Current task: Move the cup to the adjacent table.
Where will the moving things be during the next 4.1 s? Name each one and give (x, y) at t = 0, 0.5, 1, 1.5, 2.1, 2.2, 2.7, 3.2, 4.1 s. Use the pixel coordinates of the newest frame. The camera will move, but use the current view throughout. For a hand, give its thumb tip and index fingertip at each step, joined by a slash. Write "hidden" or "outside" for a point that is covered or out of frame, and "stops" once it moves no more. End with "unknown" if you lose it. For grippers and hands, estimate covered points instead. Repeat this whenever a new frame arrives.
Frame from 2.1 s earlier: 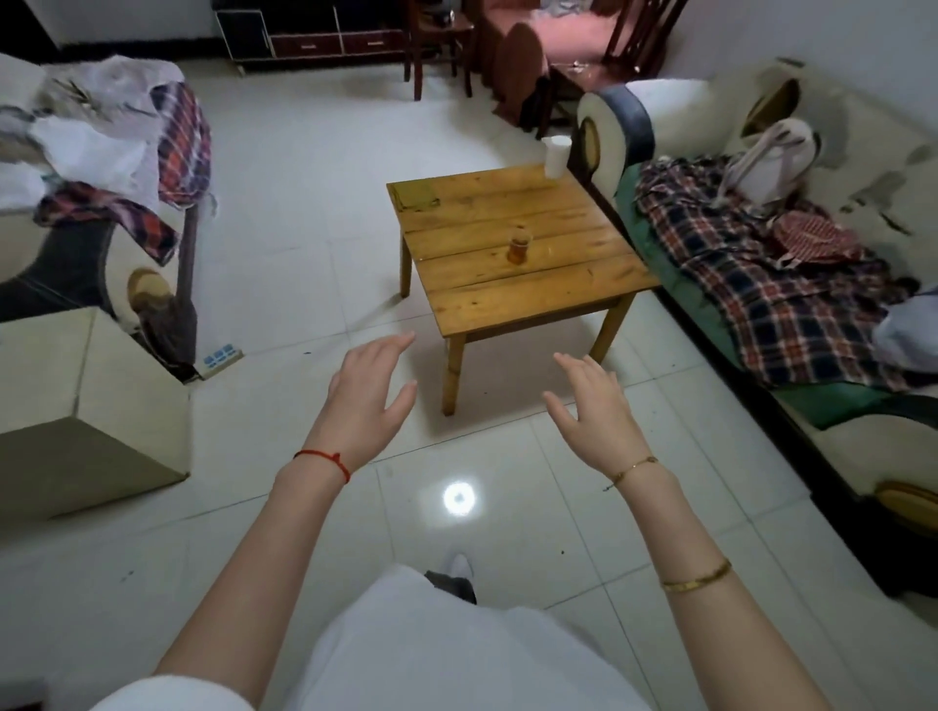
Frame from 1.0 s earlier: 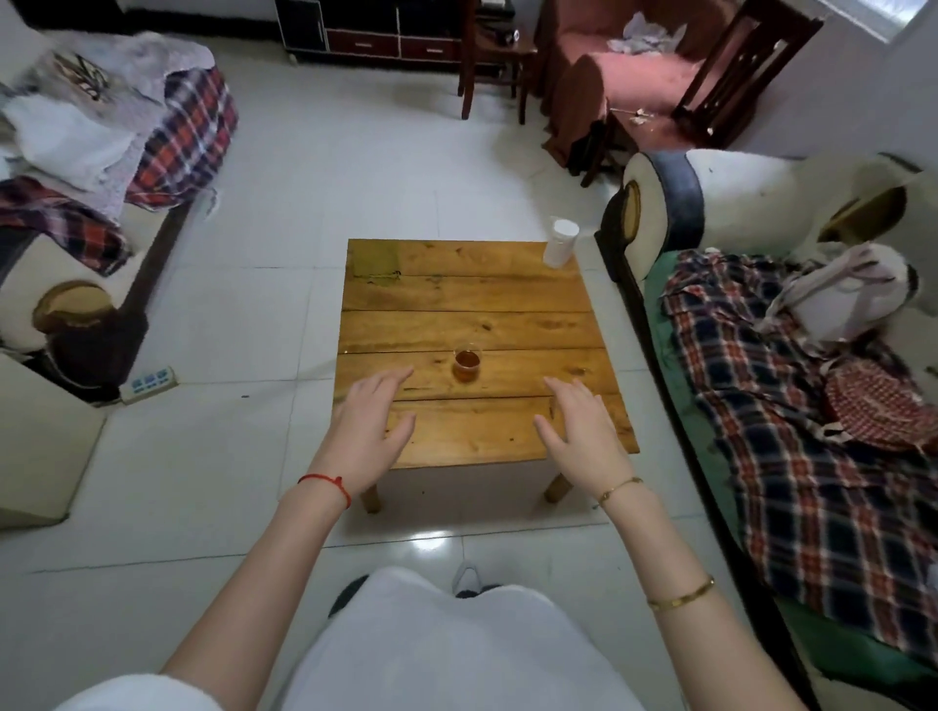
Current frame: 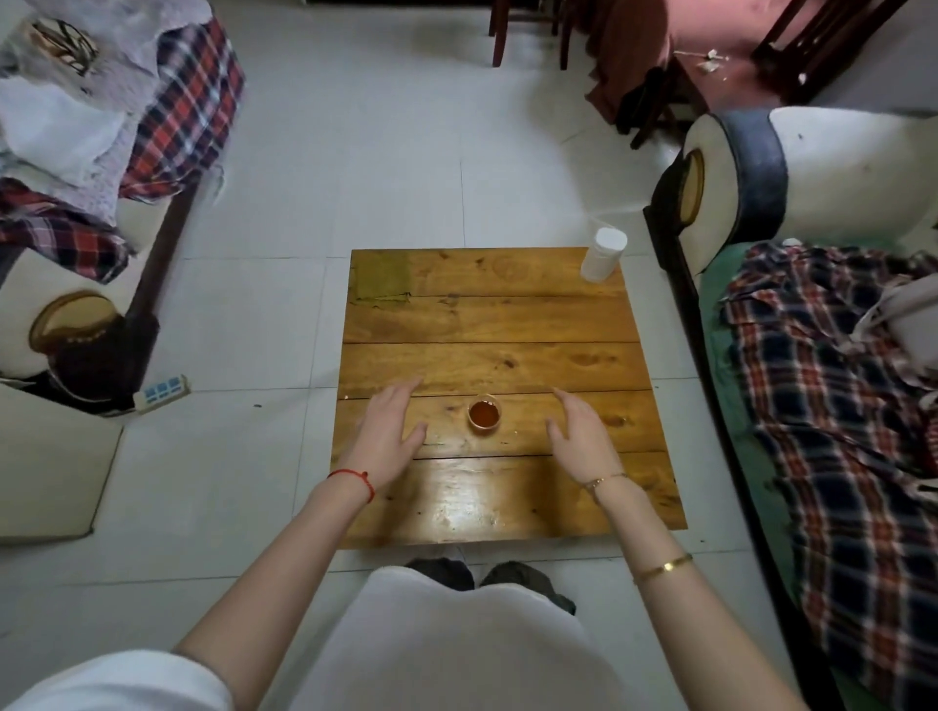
small clear cup of tea: (484, 416) (484, 416) (484, 416) (485, 414) (472, 408) (466, 414) (403, 476) (208, 597) outside
left hand: (425, 421)/(419, 374) (464, 433)/(450, 389) (487, 436)/(468, 400) (496, 423)/(479, 400) (491, 422)/(467, 390) (483, 432)/(458, 396) (429, 503)/(386, 461) (228, 633)/(163, 597) outside
right hand: (548, 418)/(553, 386) (540, 418)/(534, 408) (517, 418)/(507, 409) (505, 421)/(494, 417) (503, 419)/(489, 420) (500, 423)/(484, 425) (455, 470)/(429, 477) (278, 571)/(258, 585) outside

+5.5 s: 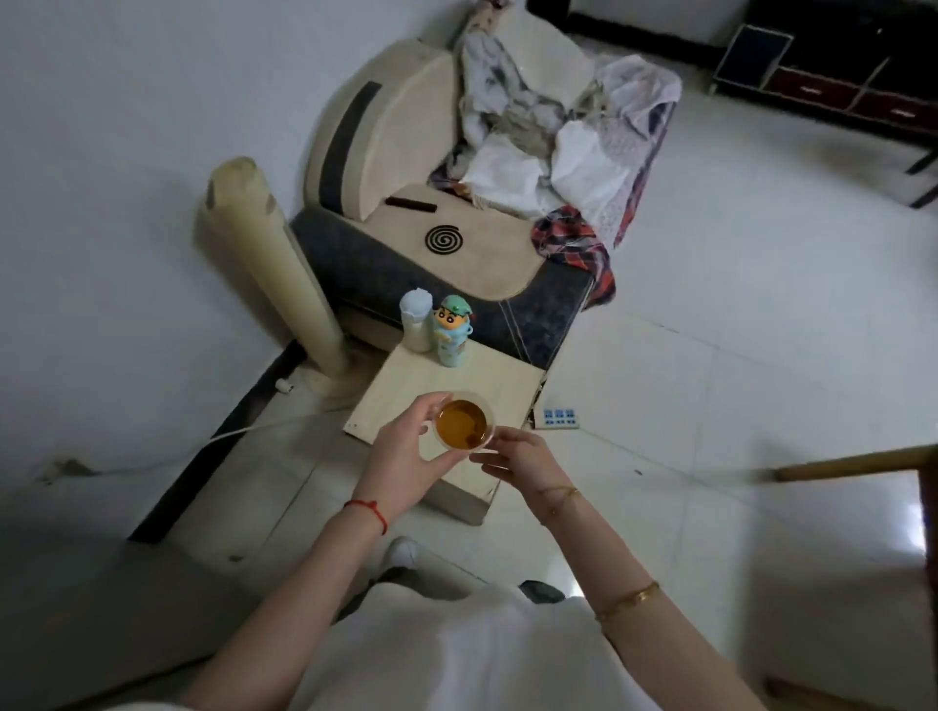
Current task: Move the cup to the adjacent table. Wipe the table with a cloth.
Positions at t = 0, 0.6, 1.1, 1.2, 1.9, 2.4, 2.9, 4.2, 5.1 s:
small clear cup of tea: (462, 424) (430, 397) (450, 380) (454, 383) (457, 410) (456, 410) (456, 410) (456, 410) hidden
left hand: (469, 452)/(452, 395) (422, 414)/(428, 369) (448, 392)/(451, 355) (453, 393)/(455, 358) (457, 421)/(459, 391) (442, 416)/(439, 386) (420, 398)/(432, 363) (682, 609)/(710, 582) outside
right hand: (490, 449)/(475, 440) (447, 424)/(443, 414) (468, 404)/(460, 392) (473, 407)/(463, 396) (468, 431)/(464, 420) (473, 431)/(482, 425) (491, 408)/(515, 391) outside outside

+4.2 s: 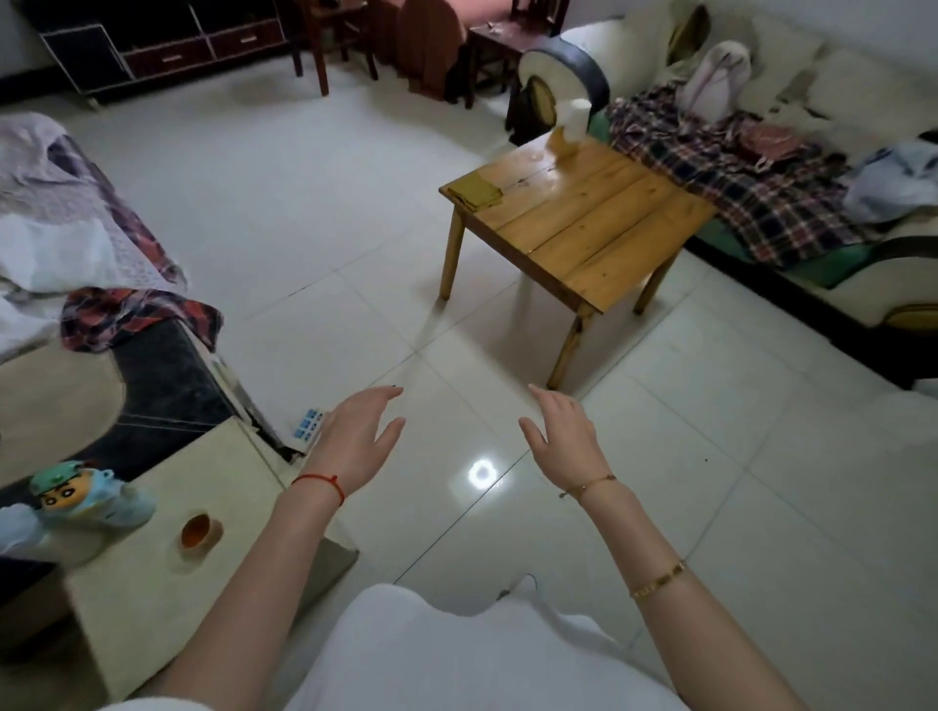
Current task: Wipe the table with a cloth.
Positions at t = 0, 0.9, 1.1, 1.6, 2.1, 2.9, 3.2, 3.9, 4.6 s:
left hand: (399, 417)/(397, 388) (681, 286)/(677, 263) (714, 240)/(711, 220) (747, 168)/(739, 153) (750, 148)/(733, 136) (691, 147)/(671, 142) (633, 131)/(616, 130) (513, 165)/(503, 170) (476, 200)/(466, 208)
right hand: (525, 415)/(533, 385) (784, 313)/(787, 296) (809, 263)/(811, 248) (820, 183)/(818, 173) (806, 139)/(796, 127) (721, 130)/(705, 125) (669, 105)/(656, 103) (545, 144)/(541, 151) (495, 187)/(501, 187)

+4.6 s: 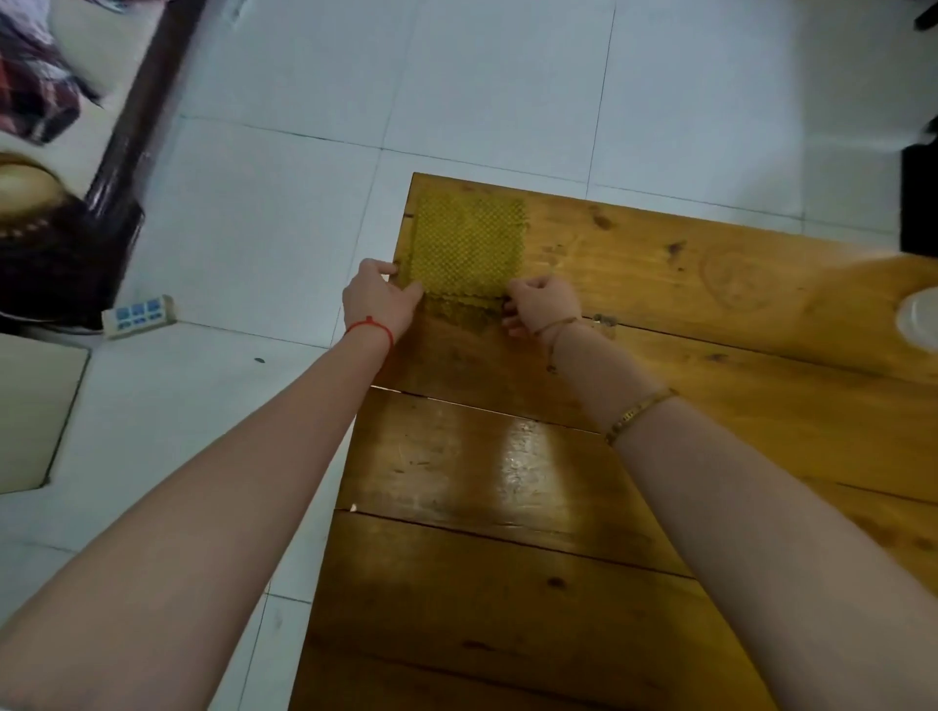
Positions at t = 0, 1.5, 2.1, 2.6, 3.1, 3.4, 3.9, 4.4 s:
olive green cloth: (463, 249) (659, 442) (901, 657) outside outside outside outside outside
left hand: (418, 278)/(395, 271) (513, 495)/(514, 428) (597, 684)/(597, 608) outside outside/(602, 687) outside/(605, 657) (596, 675)/(595, 614) (595, 670)/(589, 606)
right hand: (511, 283)/(509, 302) (710, 434)/(692, 427) outside outside outside outside outside outside/(729, 678)

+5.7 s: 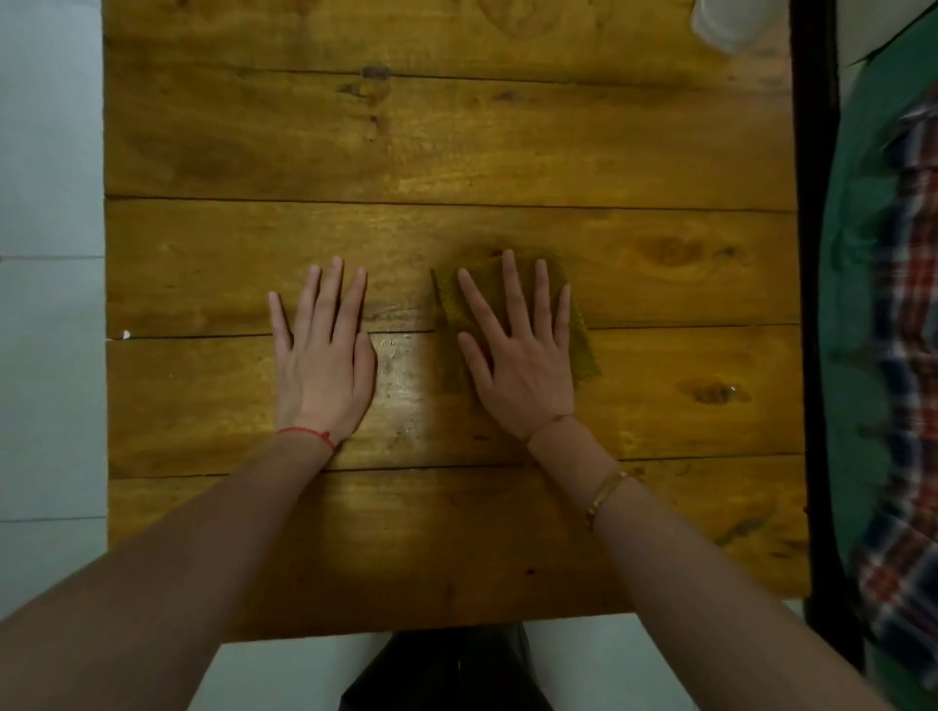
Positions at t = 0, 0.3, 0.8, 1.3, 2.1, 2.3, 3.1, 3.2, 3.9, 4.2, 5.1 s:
olive green cloth: (513, 323) (512, 240) (521, 229) (535, 259) (488, 393) (578, 376) (508, 436) (504, 440) (566, 282) (491, 306) (455, 251)
left hand: (360, 331)/(352, 270) (360, 331)/(353, 271) (360, 330)/(353, 272) (358, 332)/(353, 271) (356, 349)/(343, 289) (360, 411)/(346, 350) (371, 439)/(353, 380) (367, 420)/(348, 360) (365, 347)/(348, 286) stops
right hand: (467, 334)/(476, 276) (463, 229)/(485, 176) (471, 215)/(495, 162) (489, 245)/(512, 195) (456, 408)/(453, 353) (539, 363)/(555, 311) (468, 436)/(476, 379) (471, 452)/(471, 394) (528, 270)/(551, 220) (454, 321)/(454, 262) (417, 258)/(420, 200)

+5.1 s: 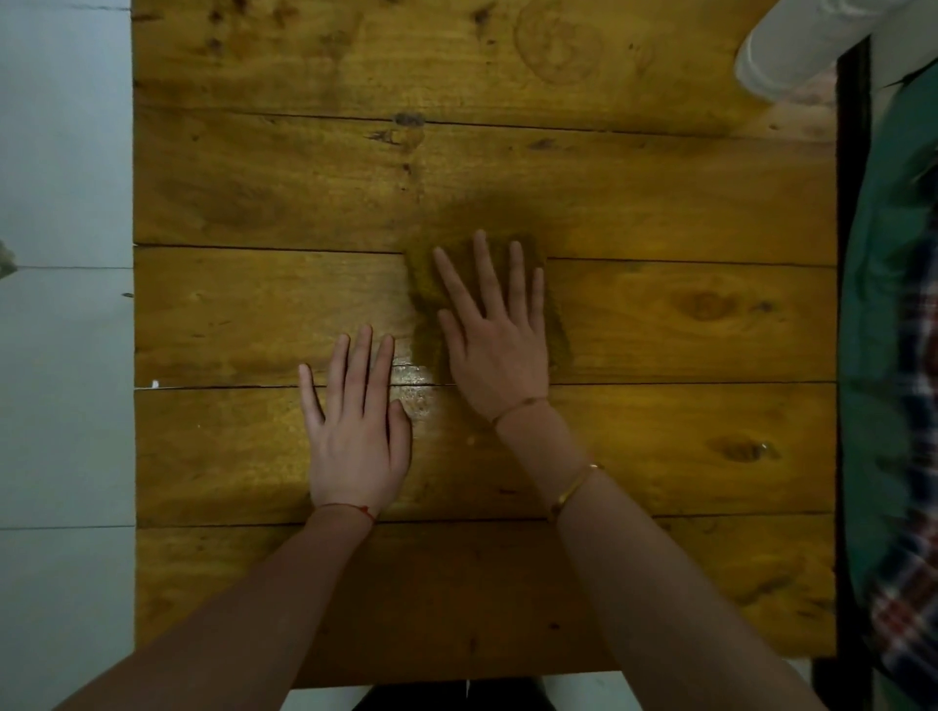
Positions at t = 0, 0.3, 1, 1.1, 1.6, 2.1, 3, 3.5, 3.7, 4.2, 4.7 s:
olive green cloth: (487, 305) (564, 309) (476, 453) (510, 470) (504, 571) (492, 526) (574, 289) (601, 253) (565, 248) (514, 454) (514, 544)
left hand: (392, 401)/(380, 340) (393, 401)/(380, 339) (384, 408)/(372, 352) (380, 435)/(368, 375) (396, 511)/(382, 451) (402, 463)/(386, 405) (400, 354)/(383, 294) (399, 356)/(382, 294) (400, 357)/(385, 293) (399, 356)/(388, 299) (459, 536)/(438, 512)
right hand: (448, 311)/(453, 253) (517, 301)/(542, 250) (435, 458)/(444, 402) (476, 474)/(489, 421) (464, 577)/(478, 523) (450, 529)/(467, 471) (529, 268)/(561, 218) (564, 239)/(596, 188) (520, 239)/(544, 186) (466, 459)/(485, 401) (514, 562)/(539, 502)

